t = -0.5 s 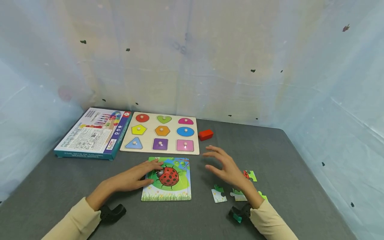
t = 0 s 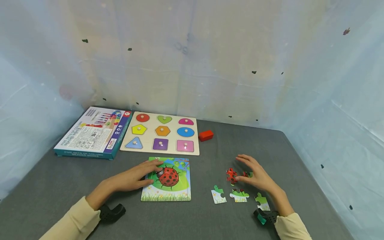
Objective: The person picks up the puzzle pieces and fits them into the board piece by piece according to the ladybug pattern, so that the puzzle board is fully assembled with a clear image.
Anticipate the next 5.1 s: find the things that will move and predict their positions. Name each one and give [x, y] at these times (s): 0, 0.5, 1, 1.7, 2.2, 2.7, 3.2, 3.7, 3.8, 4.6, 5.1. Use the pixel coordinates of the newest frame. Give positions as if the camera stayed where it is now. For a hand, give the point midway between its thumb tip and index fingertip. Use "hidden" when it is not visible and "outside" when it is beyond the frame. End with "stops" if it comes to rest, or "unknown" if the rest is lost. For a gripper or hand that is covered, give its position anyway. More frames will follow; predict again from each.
red black-spotted jigsaw piece: [232, 175] [232, 175] [232, 175] [232, 175] [232, 174] [231, 170] [211, 163] [173, 174] [170, 174] stops
right hand: [235, 170] [233, 174] [233, 176] [229, 179] [228, 176] [227, 172] [206, 165] [170, 175] [167, 176] [163, 179] [163, 176]

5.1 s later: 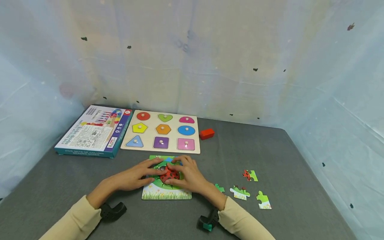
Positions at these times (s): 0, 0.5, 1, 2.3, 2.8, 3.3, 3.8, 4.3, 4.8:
left hand: [156, 178] [156, 177] [156, 178] [162, 185] [162, 186] unknown
right hand: [164, 175] [164, 174] [165, 176] [165, 176] [181, 169] [223, 164] [241, 169] [247, 171] [245, 174]

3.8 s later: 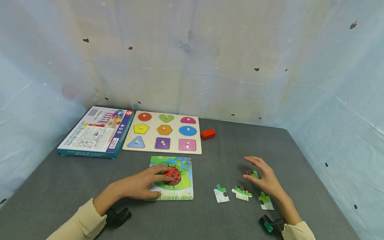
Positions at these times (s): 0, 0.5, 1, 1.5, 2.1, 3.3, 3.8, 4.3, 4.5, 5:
red and green jigsaw piece: [253, 175] [253, 175] [253, 175] [252, 176] [252, 175] [199, 165] [182, 174] stops
right hand: [243, 170] [248, 172] [247, 174] [247, 177] [247, 177] [193, 168] [177, 178] stops

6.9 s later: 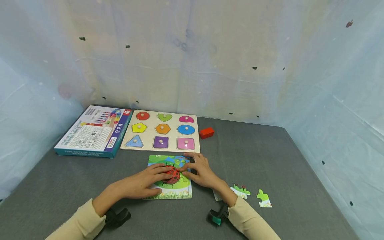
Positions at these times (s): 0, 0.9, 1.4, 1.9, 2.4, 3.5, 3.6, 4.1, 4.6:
white and dark green corner jigsaw piece: [217, 196] [217, 196] [217, 196] [217, 196] [217, 196] [217, 196] [218, 193] [215, 189] [191, 185]
left hand: [164, 184] [164, 184] [154, 179] [152, 185] stops
right hand: [179, 174] [178, 173] [178, 173] [177, 173] [183, 176] [215, 190] [215, 191] [212, 189] [188, 185]

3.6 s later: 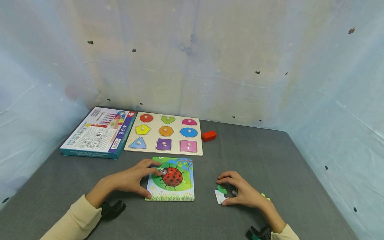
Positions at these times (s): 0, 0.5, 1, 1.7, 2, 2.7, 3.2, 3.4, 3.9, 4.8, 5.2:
white and dark green corner jigsaw piece: [221, 195] [218, 191] [195, 187] [160, 190] [158, 190] stops
right hand: [218, 194] [215, 191] [190, 187] [155, 191] [153, 192] [153, 189] [153, 189] [153, 189] [153, 189] [154, 186] [155, 186]

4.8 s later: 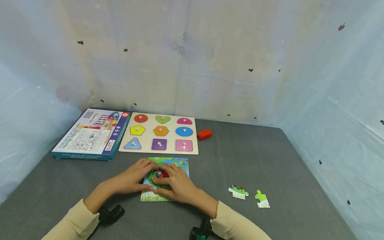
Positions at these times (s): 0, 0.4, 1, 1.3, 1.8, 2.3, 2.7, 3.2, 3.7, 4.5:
green and white jigsaw piece with ladybug legs: [238, 192] [238, 192] [238, 192] [238, 192] [238, 192] [238, 192] [238, 192] [238, 191] [238, 190] [229, 185]
right hand: [150, 187] [151, 186] [168, 180] [191, 179] [217, 184] [227, 191] [228, 193] [233, 193] [236, 192] [225, 186]

